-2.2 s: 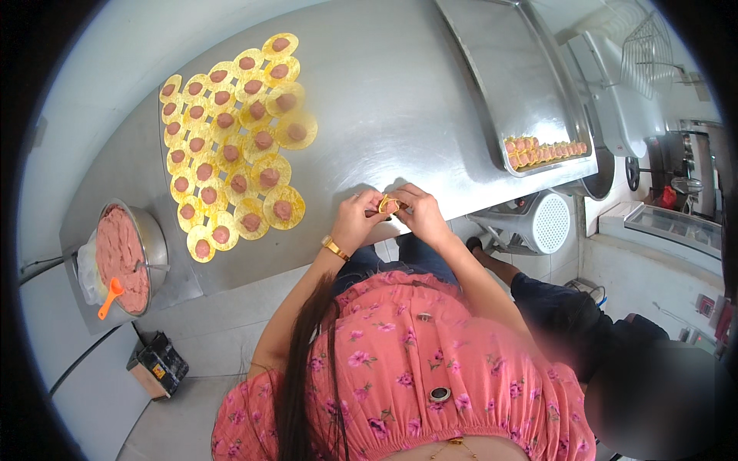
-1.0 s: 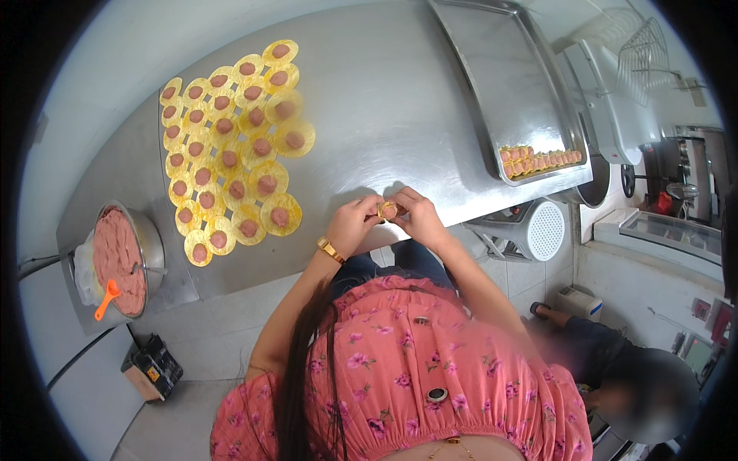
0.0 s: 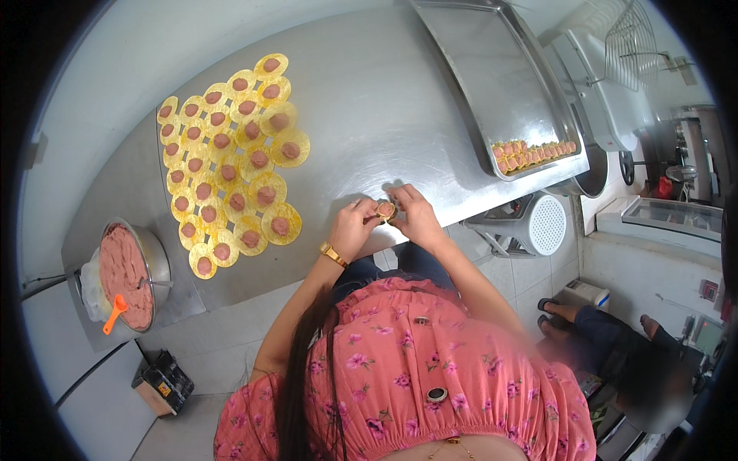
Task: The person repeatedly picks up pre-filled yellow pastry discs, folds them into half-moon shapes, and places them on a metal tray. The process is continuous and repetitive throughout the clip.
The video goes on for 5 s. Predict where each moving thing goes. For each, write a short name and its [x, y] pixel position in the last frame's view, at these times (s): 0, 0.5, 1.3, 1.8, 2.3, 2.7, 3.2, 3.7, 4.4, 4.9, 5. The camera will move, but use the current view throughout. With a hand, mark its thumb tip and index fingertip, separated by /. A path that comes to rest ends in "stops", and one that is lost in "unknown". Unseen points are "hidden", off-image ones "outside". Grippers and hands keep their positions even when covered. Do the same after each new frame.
yellow pastry disc with pink filling: [385, 210] [386, 209] [408, 197] [535, 132] [527, 143] [526, 143] hidden hidden [534, 145] stops
left hand: [379, 218]/[375, 207] [382, 217]/[374, 209] [367, 216]/[367, 210] [376, 217]/[376, 214] [379, 215]/[376, 215] [370, 216]/[367, 215] [365, 199]/[362, 199] [386, 208]/[384, 206] [369, 159]/[360, 157] [364, 126]/[358, 122] [360, 126]/[356, 123]
right hand: [391, 214]/[389, 200] [393, 216]/[387, 200] [406, 203]/[402, 187] [527, 138]/[523, 126] [521, 148]/[510, 141] [515, 147]/[506, 137] [479, 163]/[483, 147] [480, 208]/[476, 192] [432, 152]/[422, 145] [453, 174]/[443, 167] [474, 162]/[464, 153]

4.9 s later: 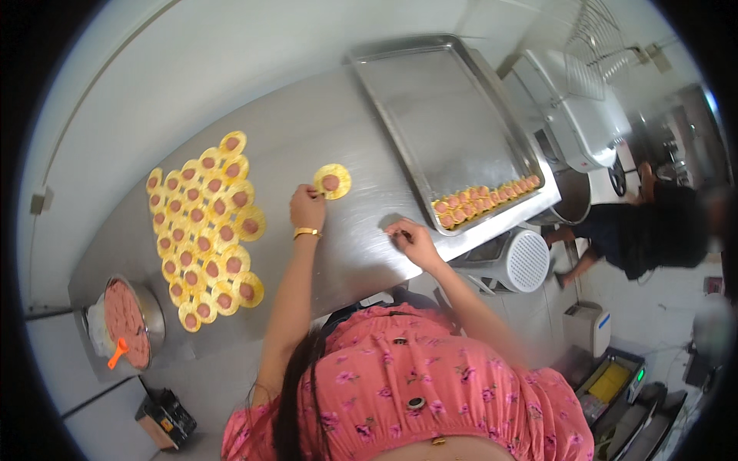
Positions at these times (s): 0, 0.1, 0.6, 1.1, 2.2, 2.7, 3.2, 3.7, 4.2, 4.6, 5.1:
yellow pastry disc with pink filling: [332, 182] [331, 182] [318, 194] [358, 223] [375, 242] [368, 243] [372, 252] [377, 251] [377, 251] [379, 253] [383, 255]
left hand: [318, 193]/[313, 190] [315, 194]/[312, 191] [301, 199]/[303, 197] [333, 226]/[335, 217] [363, 249]/[360, 245] [361, 257]/[353, 250] [365, 258]/[360, 253] [373, 260]/[366, 248] [377, 259]/[369, 250] stops
right hand: [403, 233]/[392, 228] [422, 219]/[410, 212] [479, 186]/[465, 183] [445, 181]/[435, 171] [382, 241]/[379, 234] [382, 245]/[378, 236] [383, 258]/[375, 242] [387, 252]/[379, 241] stops

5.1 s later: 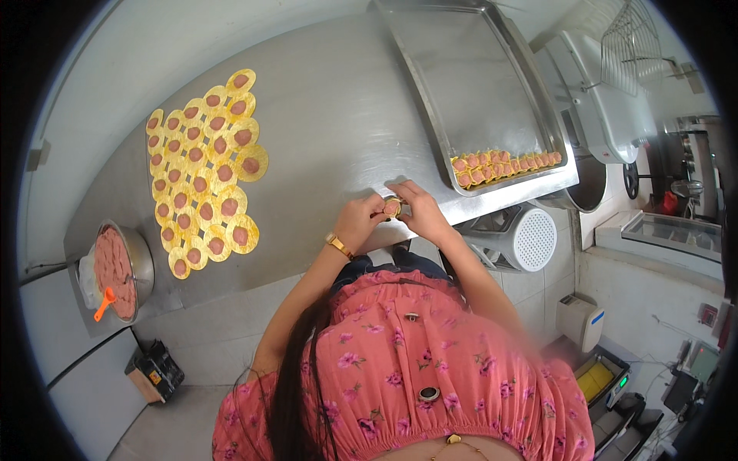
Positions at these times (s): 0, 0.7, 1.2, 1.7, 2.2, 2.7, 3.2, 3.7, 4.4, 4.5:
yellow pastry disc with pink filling: [392, 207] [391, 205] [381, 205] [522, 138] [508, 143] [516, 151] [514, 152] hidden hidden hidden
left hand: [387, 215]/[380, 206] [391, 211]/[385, 200] [379, 212]/[376, 200] [427, 197]/[424, 187] [421, 224]/[418, 214] [426, 230]/[424, 217] [410, 235]/[408, 222] [364, 243]/[362, 235] [253, 253]/[251, 256] [253, 253]/[252, 255]
right hand: [399, 210]/[391, 191] [399, 212]/[392, 194] [388, 210]/[378, 197] [505, 149]/[497, 134] [494, 147]/[488, 141] [502, 156]/[491, 150] [506, 152]/[489, 148] [513, 151]/[494, 142] [284, 202]/[279, 200] [277, 206]/[273, 203]

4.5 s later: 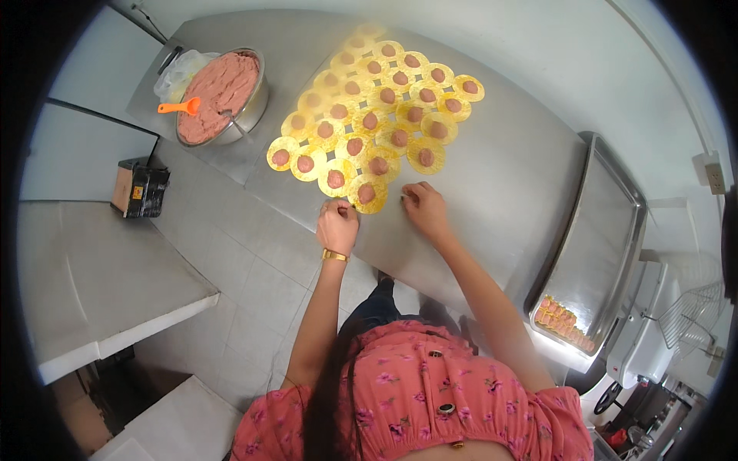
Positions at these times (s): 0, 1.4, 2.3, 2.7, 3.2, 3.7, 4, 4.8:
yellow pastry disc with pink filling: [370, 32] [370, 32] [410, 26] [468, 240] [465, 257] [469, 254] [474, 261] [469, 279]
left hand: [350, 208]/[346, 207] [335, 52]/[335, 54] [396, 20]/[404, 19] [456, 229]/[462, 224] [457, 260]/[468, 247] [466, 263]/[464, 256] [465, 264]/[468, 252] [463, 282]/[466, 270]
right hand: [408, 198]/[406, 192] [455, 236]/[453, 228] [470, 194]/[469, 188] [484, 249]/[480, 244] [474, 273]/[479, 261] [481, 270]/[485, 262] [477, 277]/[483, 267] [474, 285]/[480, 274]

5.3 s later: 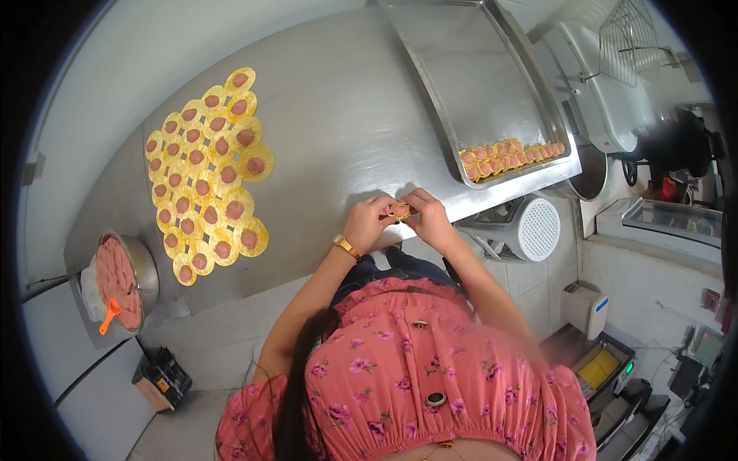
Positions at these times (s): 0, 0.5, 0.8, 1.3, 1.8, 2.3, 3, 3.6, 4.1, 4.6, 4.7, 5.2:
yellow pastry disc with pink filling: [400, 211] [398, 208] [400, 208] [402, 204] [402, 205] [394, 206] [517, 134] [521, 143] stops
left hand: [400, 218]/[393, 205] [399, 217]/[389, 204] [397, 215]/[391, 201] [398, 212]/[394, 199] [398, 208]/[390, 200] [387, 210]/[386, 199] [419, 203]/[416, 192] [427, 206]/[424, 195] [386, 218]/[384, 210] [339, 238]/[338, 228] [333, 248]/[331, 238] [287, 347]/[286, 345]
right hand: [406, 216]/[401, 200] [405, 213]/[399, 197] [404, 215]/[399, 195] [406, 210]/[402, 193] [404, 212]/[401, 195] [397, 211]/[393, 193] [513, 138]/[504, 130] [517, 144]/[507, 146] [522, 141]/[509, 139] [515, 122]/[504, 115] [470, 86]/[460, 77] [208, 85]/[206, 82]

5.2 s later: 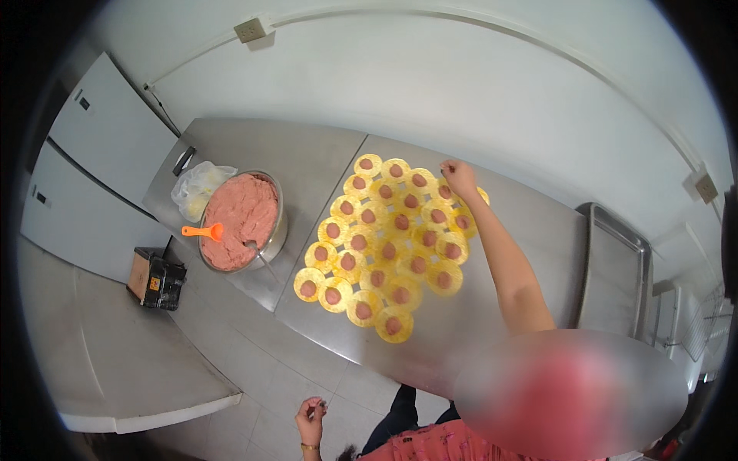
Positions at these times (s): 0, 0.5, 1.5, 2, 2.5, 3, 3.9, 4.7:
yellow pastry disc with pink filling: [368, 165] [371, 166] [477, 338] [488, 354] [494, 353] [487, 362] [488, 366] [488, 368]
left hand: [319, 403]/[319, 401] [322, 424]/[323, 422] [461, 337]/[464, 331] [466, 353]/[480, 342] [478, 355]/[479, 348] [473, 361]/[477, 350] [473, 367]/[482, 353] [476, 374]/[475, 361]
right hand: [443, 169]/[442, 163] [389, 155]/[391, 156] [494, 337]/[490, 334] [491, 363]/[495, 348] [495, 357]/[497, 351] [489, 364]/[492, 360] [488, 371]/[492, 360] [484, 373]/[488, 364]

